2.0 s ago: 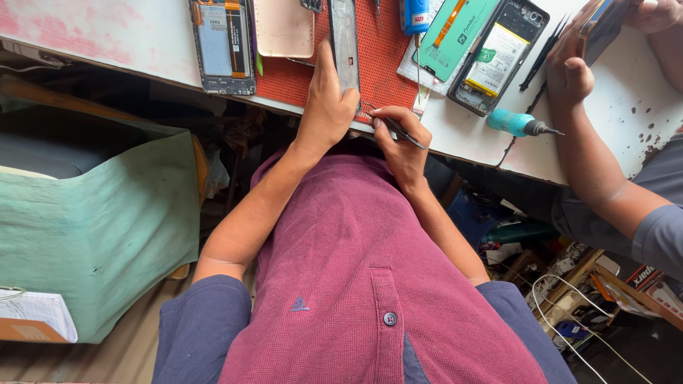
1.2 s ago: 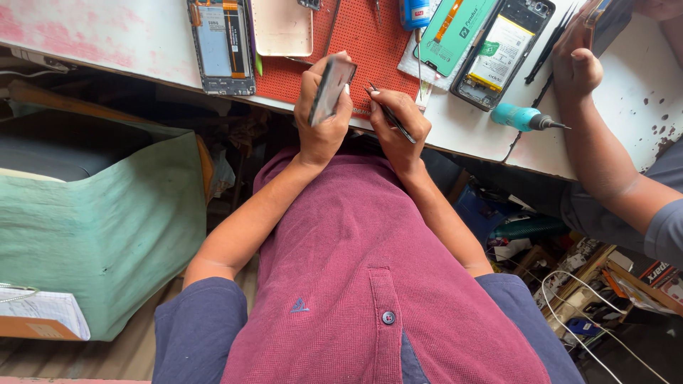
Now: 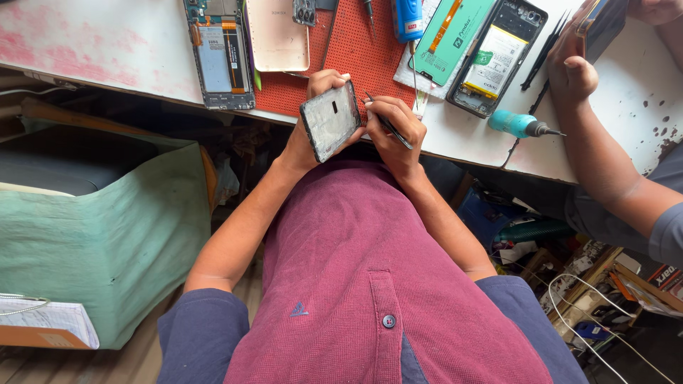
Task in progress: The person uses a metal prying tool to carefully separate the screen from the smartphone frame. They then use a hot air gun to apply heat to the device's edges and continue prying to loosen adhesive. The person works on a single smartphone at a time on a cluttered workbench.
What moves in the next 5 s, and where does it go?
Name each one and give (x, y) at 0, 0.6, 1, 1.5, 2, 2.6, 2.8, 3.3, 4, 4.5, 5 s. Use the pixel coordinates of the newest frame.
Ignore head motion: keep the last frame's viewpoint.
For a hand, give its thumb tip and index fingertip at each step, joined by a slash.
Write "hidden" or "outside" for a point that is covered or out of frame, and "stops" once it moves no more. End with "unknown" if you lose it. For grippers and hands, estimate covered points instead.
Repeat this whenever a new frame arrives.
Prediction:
black metal tweezers: (388, 124) (385, 123) (381, 119) (381, 118) (381, 117) (381, 116) (382, 119) (378, 112) (400, 106) (388, 111) (387, 114)
right hand: (372, 111)/(371, 105) (368, 111)/(368, 104) (364, 107)/(364, 99) (365, 106)/(365, 98) (364, 105)/(365, 97) (365, 107)/(366, 97) (366, 107)/(366, 100) (365, 106)/(364, 97) (378, 100)/(381, 89) (367, 106)/(370, 93) (364, 106)/(366, 96)

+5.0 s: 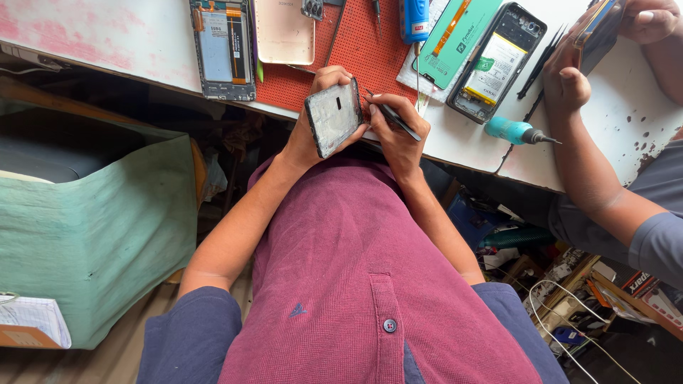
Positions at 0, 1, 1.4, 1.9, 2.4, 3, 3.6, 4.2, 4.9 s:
gray smartphone frame with black rim: (334, 116) (336, 116) (326, 82) (330, 52) (344, 50) (348, 59) (343, 53) stops
black metal tweezers: (394, 116) (392, 112) (408, 114) (409, 119) (406, 120) (404, 121) (400, 127) stops
left hand: (368, 130)/(348, 83) (368, 131)/(348, 82) (351, 109)/(351, 79) (349, 82)/(334, 55) (360, 85)/(350, 53) (363, 91)/(349, 56) (359, 86)/(345, 52) stops
right hand: (371, 107)/(374, 97) (371, 101)/(374, 89) (390, 109)/(395, 96) (391, 114)/(391, 104) (387, 112)/(390, 103) (386, 113)/(389, 103) stops

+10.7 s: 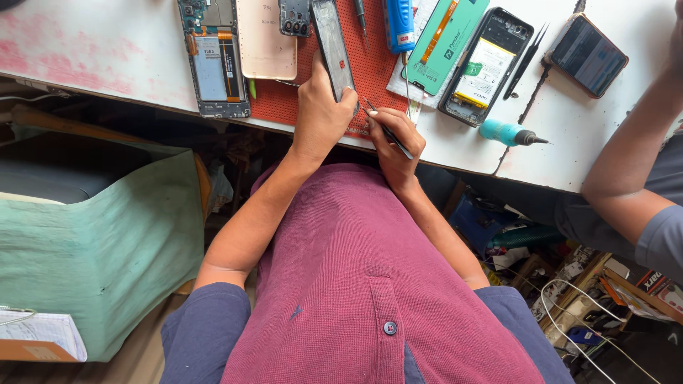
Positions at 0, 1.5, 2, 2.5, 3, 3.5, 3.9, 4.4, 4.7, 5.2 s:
gray smartphone frame with black rim: (334, 54) (334, 59) (331, 48) (335, 32) stops
black metal tweezers: (387, 131) (420, 122) (391, 109) stops
left hand: (346, 85)/(334, 53) (351, 87)/(336, 56) (349, 81)/(337, 58) (352, 67)/(341, 42) (352, 65)/(341, 37) (353, 67)/(340, 34) stops
right hand: (371, 120)/(376, 113) (407, 124)/(414, 115) (376, 103)/(381, 90) stops

